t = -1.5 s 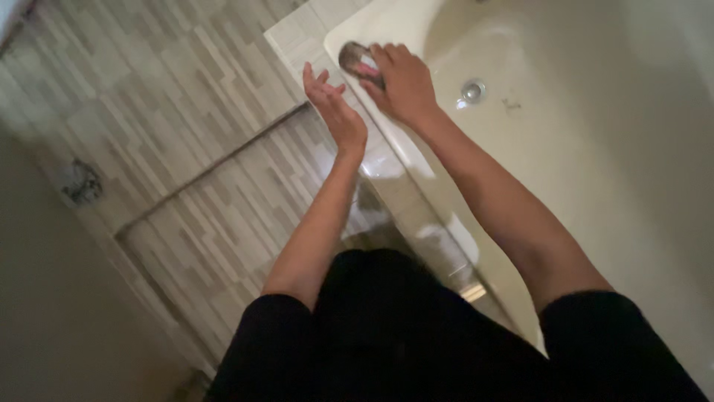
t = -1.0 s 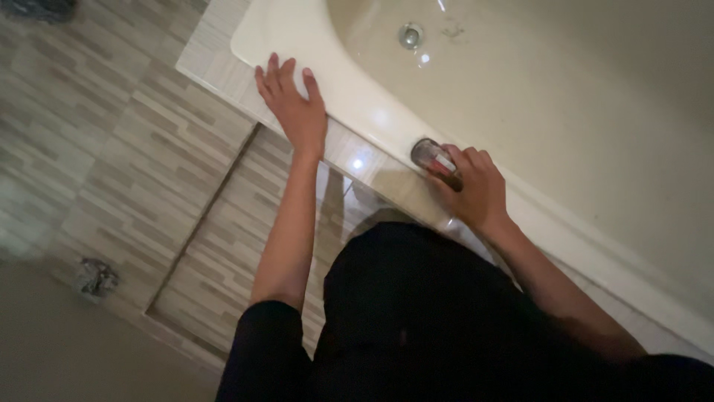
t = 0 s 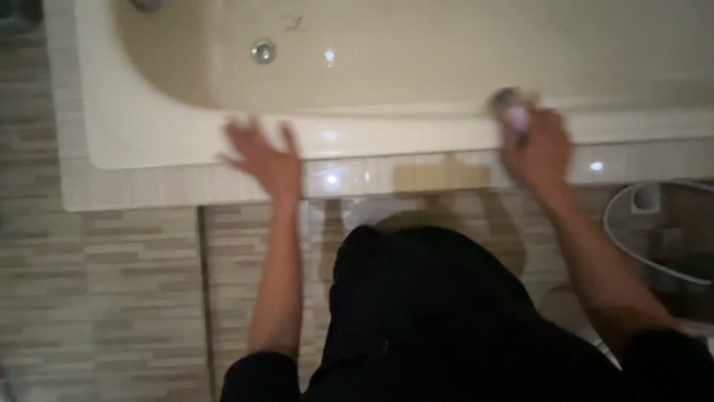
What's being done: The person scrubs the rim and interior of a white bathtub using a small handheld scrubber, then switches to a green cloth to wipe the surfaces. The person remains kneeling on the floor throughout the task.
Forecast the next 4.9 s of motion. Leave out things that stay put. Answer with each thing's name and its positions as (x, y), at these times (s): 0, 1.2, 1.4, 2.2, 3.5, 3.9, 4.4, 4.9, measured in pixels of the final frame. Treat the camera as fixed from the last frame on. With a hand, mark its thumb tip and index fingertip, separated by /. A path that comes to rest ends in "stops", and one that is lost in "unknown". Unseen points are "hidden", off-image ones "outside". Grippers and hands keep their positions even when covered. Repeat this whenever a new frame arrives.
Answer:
small oval scrub brush with pink label: (513, 115) (611, 82) (472, 97) (461, 95) (474, 110) (644, 86) (471, 101) (573, 99)
left hand: (283, 124)/(249, 117) (440, 121)/(423, 111) (422, 121)/(407, 103) (392, 116)/(370, 111) (393, 121)/(368, 112) (410, 115)/(386, 108) (398, 119)/(388, 109) (500, 111)/(488, 110)
right hand: (508, 127)/(520, 119) (600, 89)/(614, 76) (470, 109)/(474, 90) (459, 105)/(461, 96) (477, 124)/(476, 100) (620, 82)/(630, 86) (470, 115)/(475, 111) (577, 107)/(565, 93)

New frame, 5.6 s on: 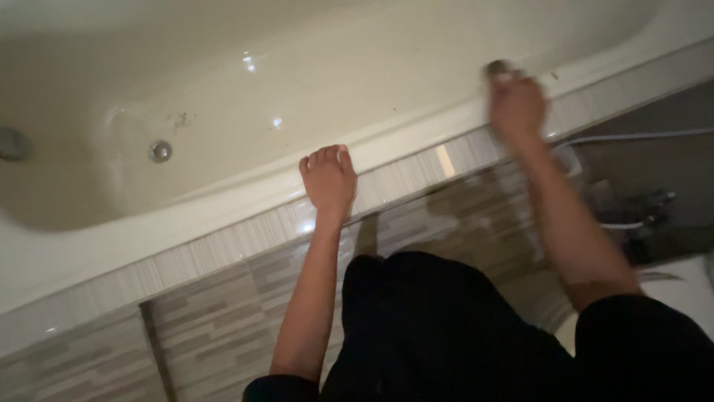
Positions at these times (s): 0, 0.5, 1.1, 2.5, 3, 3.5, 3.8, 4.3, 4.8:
small oval scrub brush with pink label: (504, 80) (462, 85) (445, 98) (595, 26) (428, 125) (504, 90) (413, 122) (425, 129) (334, 165)
left hand: (342, 148)/(340, 149) (343, 132)/(338, 139) (341, 147)/(334, 155) (518, 118)/(497, 91) (382, 153)/(369, 145) (285, 180)/(276, 177) (282, 181)/(274, 178) stops
right hand: (495, 78)/(509, 76) (453, 92)/(457, 73) (441, 103)/(427, 98) (587, 43)/(613, 10) (426, 142)/(434, 115) (503, 104)/(502, 83) (406, 139)/(411, 115) (422, 144)/(421, 111) (313, 164)/(341, 156)

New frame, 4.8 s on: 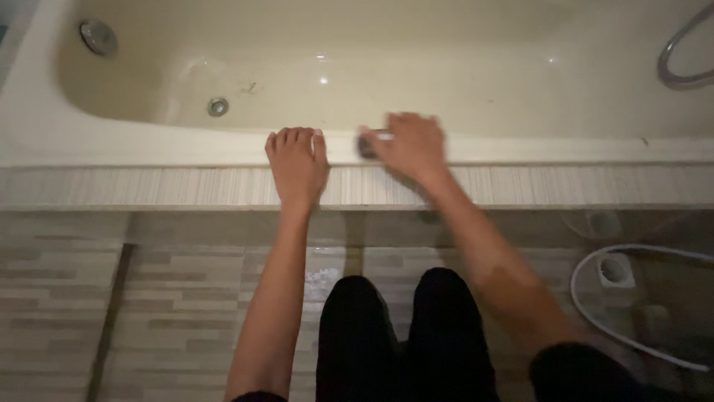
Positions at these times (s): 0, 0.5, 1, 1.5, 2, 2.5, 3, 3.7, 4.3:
small oval scrub brush with pink label: (380, 144) (542, 133) (360, 139) (575, 136) (395, 141) (531, 135) (381, 135) (557, 133) (408, 184)
right hand: (361, 131)/(390, 141) (538, 111)/(560, 126) (341, 118)/(374, 135) (573, 107)/(588, 136) (379, 119)/(413, 128) (529, 110)/(540, 138) (367, 116)/(399, 136) (563, 107)/(579, 138) (391, 165)/(427, 175)

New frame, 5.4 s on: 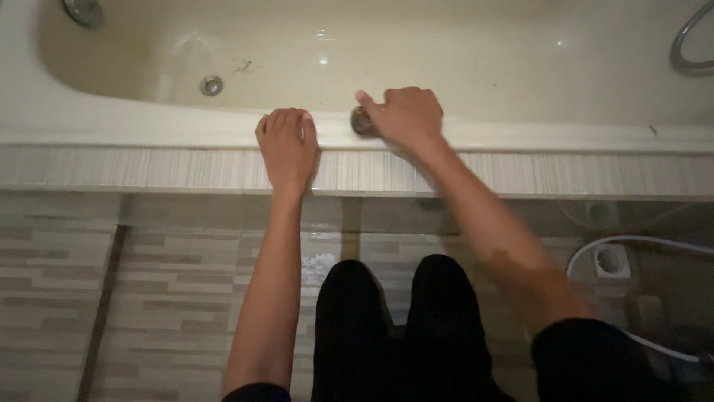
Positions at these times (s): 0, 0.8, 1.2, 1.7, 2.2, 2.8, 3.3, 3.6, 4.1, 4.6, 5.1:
small oval scrub brush with pink label: (370, 121) (363, 119) (473, 118) (374, 118) (394, 128) (403, 108) (211, 88) (152, 85) (220, 93) (239, 96) (137, 88)
left hand: (307, 116)/(306, 117) (305, 117)/(303, 117) (302, 116)/(302, 117) (307, 114)/(305, 117) (402, 141)/(382, 104) (408, 128)/(386, 89) (227, 98)/(191, 81) (171, 95)/(133, 81) (234, 105)/(206, 92) (251, 107)/(227, 98) (155, 102)/(122, 90)
right hand: (359, 96)/(389, 119) (357, 94)/(389, 112) (473, 94)/(491, 126) (366, 94)/(392, 117) (397, 84)/(402, 82) (437, 81)/(440, 98) (268, 120)/(287, 114) (258, 120)/(283, 112) (267, 114)/(283, 118) (266, 115)/(284, 117) (247, 142)/(263, 110)

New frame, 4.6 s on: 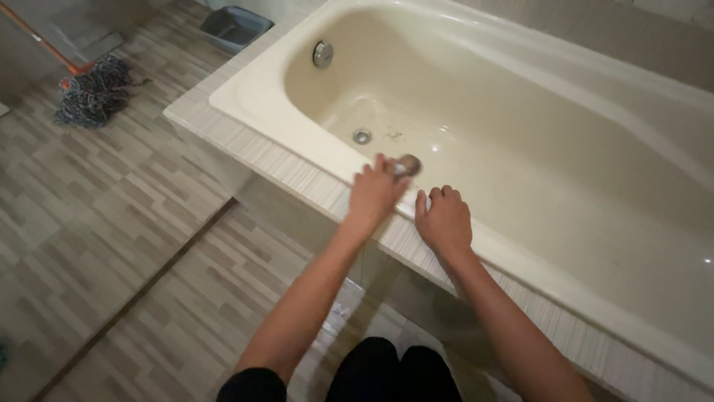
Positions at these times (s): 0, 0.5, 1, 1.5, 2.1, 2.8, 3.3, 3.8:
small oval scrub brush with pink label: (402, 169) (336, 129) (253, 77) (275, 100) (285, 110) (287, 112) (242, 64) (258, 78)
left hand: (407, 181)/(391, 164) (341, 143)/(325, 125) (261, 86)/(244, 71) (276, 109)/(270, 94) (286, 116)/(282, 106) (286, 125)/(281, 104) (250, 74)/(230, 56) (264, 92)/(250, 71)
right hand: (420, 194)/(429, 201) (393, 206)/(416, 188) (292, 153)/(325, 124) stops

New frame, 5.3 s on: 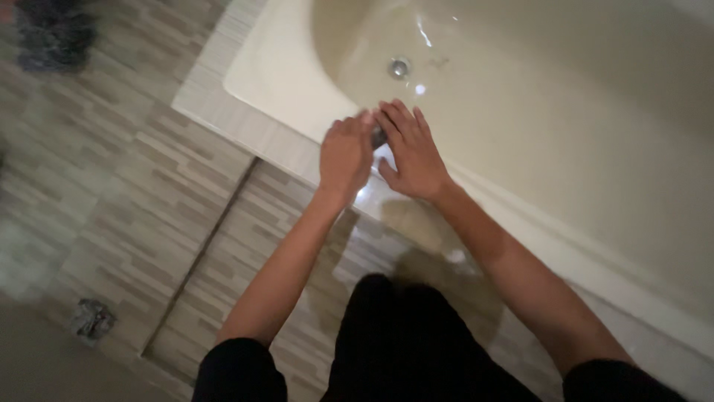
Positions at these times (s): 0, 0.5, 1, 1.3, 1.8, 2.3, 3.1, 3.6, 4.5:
small oval scrub brush with pink label: (377, 133) (490, 225) outside (613, 281) outside (671, 316) (632, 297) outside outside
left hand: (370, 128)/(370, 110) (453, 169)/(461, 160) (492, 221)/(483, 192) (505, 217)/(497, 191) (691, 327)/(664, 304) (699, 323)/(678, 293) (621, 279)/(600, 260) (628, 279)/(588, 273) (626, 278)/(588, 274)
right hand: (384, 162)/(380, 112) (484, 244)/(501, 212) (696, 320)/outside (603, 294)/(633, 277) outside (658, 323)/(689, 313) (620, 306)/(645, 297) outside outside

